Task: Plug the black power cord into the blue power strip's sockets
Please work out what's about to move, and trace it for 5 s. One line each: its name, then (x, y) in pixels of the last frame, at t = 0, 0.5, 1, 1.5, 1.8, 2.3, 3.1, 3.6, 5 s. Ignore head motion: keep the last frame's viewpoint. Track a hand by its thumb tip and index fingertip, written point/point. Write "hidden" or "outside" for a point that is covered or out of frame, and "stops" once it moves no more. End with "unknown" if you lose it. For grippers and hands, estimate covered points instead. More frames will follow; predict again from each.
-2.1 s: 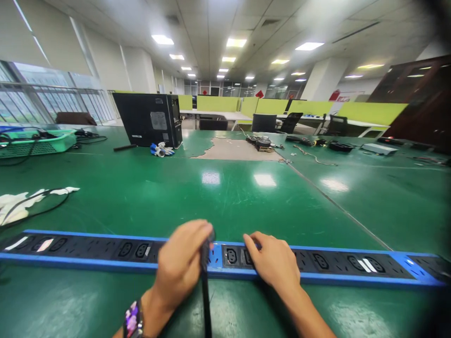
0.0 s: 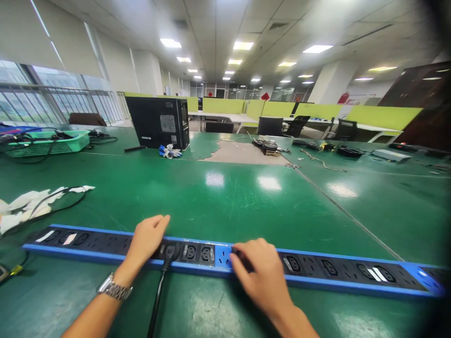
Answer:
black power cord: (159, 289) (159, 292) (251, 292) (229, 305) (225, 310) (232, 300) (227, 299) (227, 300) (154, 301)
left hand: (169, 215)/(160, 231) (169, 218)/(153, 234) (172, 220)/(155, 236) (172, 222)/(155, 237) (172, 223)/(156, 238) (174, 225)/(158, 241) (233, 280)/(217, 252) (238, 274)/(219, 255) (170, 255)/(184, 233)
right hand: (232, 253)/(232, 249) (161, 260)/(170, 248) (214, 227)/(214, 230) (221, 263)/(219, 243) (210, 228)/(210, 229) (191, 236)/(206, 247) (241, 237)/(243, 243) (239, 242)/(247, 252) (239, 242)/(247, 253)

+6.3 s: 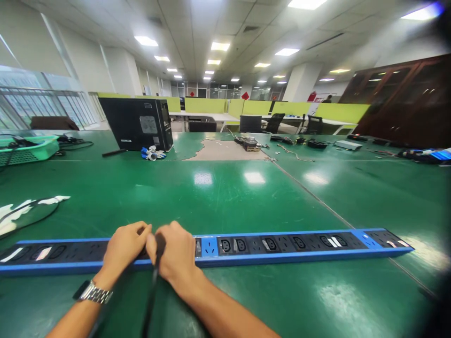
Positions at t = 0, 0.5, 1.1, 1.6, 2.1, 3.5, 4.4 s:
black power cord: (153, 284) (300, 292) (277, 284) (277, 288) (274, 279) stops
left hand: (150, 226)/(148, 237) (152, 225)/(149, 234) (153, 226)/(151, 233) (152, 225)/(151, 235) (160, 227)/(161, 230) (267, 249)/(261, 248) (266, 252)/(258, 239)
right hand: (146, 238)/(154, 239) (256, 232)/(255, 231) (248, 244)/(249, 239) (236, 222)/(242, 236) (232, 225)/(240, 239) (259, 227)/(263, 241) (261, 228)/(263, 242)

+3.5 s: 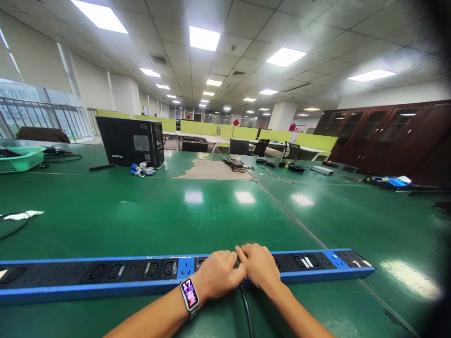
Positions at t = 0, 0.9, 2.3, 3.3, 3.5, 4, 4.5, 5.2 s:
black power cord: (246, 305) (245, 303) (245, 303) (198, 292) (168, 305) (186, 306) (186, 315) (187, 312)
left hand: (243, 269)/(238, 269) (243, 274)/(236, 260) (241, 270)/(236, 260) (201, 234)/(196, 228) (185, 257)/(184, 248) (192, 283)/(193, 257) (172, 296)/(168, 264) (176, 293)/(172, 262)
right hand: (238, 247)/(242, 262) (240, 248)/(241, 263) (239, 247)/(241, 262) (238, 246)/(242, 263) (238, 246)/(242, 264) (238, 247)/(243, 264) (165, 244)/(175, 255) (169, 242)/(175, 256)

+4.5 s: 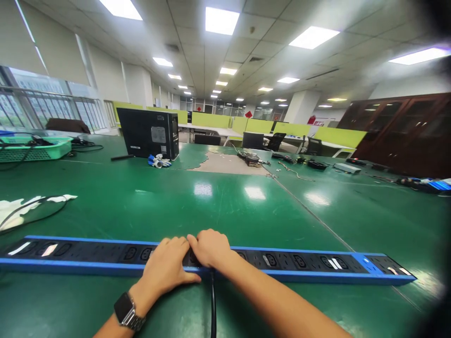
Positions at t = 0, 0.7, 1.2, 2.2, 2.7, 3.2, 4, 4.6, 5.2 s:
black power cord: (214, 300) (214, 298) (213, 299) (213, 296) (214, 282) (215, 273) (214, 275) (216, 281) (219, 277)
left hand: (198, 281)/(192, 252) (202, 279)/(197, 250) (223, 260)/(214, 257) (210, 277)/(206, 243) (192, 282)/(190, 245) (192, 281)/(189, 245) (191, 281)/(187, 248) stops
right hand: (190, 233)/(199, 244) (194, 231)/(199, 245) (232, 245)/(234, 253) (233, 247)/(232, 249) (203, 252)/(208, 255) (206, 251)/(209, 256) (206, 251)/(208, 255) (205, 251)/(208, 256) (206, 248)/(208, 252)

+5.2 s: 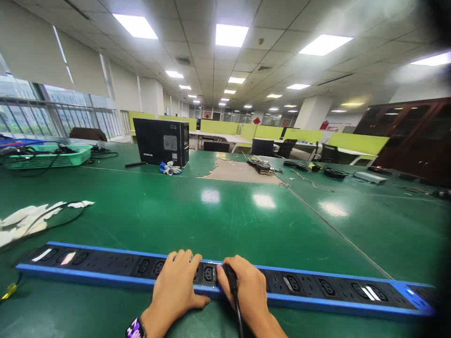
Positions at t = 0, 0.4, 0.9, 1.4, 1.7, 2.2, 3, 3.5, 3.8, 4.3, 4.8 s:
black power cord: (236, 300) (243, 302) (239, 303) (232, 309) (211, 326) (156, 313) (162, 310) (197, 327) (222, 318) (215, 310) (226, 320)
left hand: (205, 300)/(201, 264) (206, 300)/(201, 263) (206, 300)/(202, 262) (223, 308)/(227, 271) (208, 284)/(214, 268) (176, 271)/(181, 249) (178, 283)/(187, 261) (206, 279)/(211, 258) (227, 277)/(231, 263) (220, 269)/(219, 255) (228, 278)/(232, 264)
right hand: (222, 266)/(223, 270) (226, 266)/(229, 267) (223, 265)/(228, 266) (224, 280)/(224, 267) (245, 284)/(238, 276) (247, 275)/(244, 269) (258, 270)/(256, 265) (260, 268)/(257, 266) stops

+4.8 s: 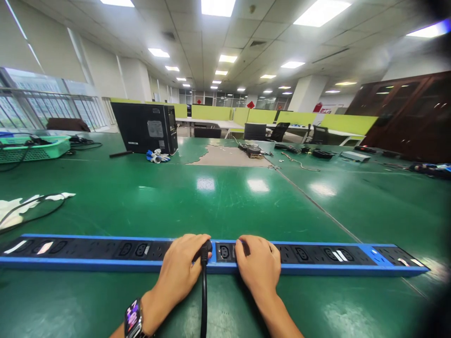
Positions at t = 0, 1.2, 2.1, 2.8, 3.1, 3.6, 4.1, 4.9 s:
black power cord: (204, 289) (211, 301) (271, 288) (279, 300) (280, 308) (279, 306) (275, 303) (273, 302)
left hand: (208, 253)/(212, 241) (204, 269)/(199, 242) (206, 270)/(201, 239) (206, 267)/(201, 239) (205, 269)/(201, 239) (238, 272)/(234, 243) (271, 262)/(254, 250) (263, 255)/(251, 252)
right hand: (240, 241)/(239, 241) (199, 230)/(201, 243) (242, 241)/(243, 234) (264, 264)/(248, 240) (237, 227)/(240, 243) (242, 222)/(242, 236) (264, 234)/(264, 250) (264, 234)/(265, 248)

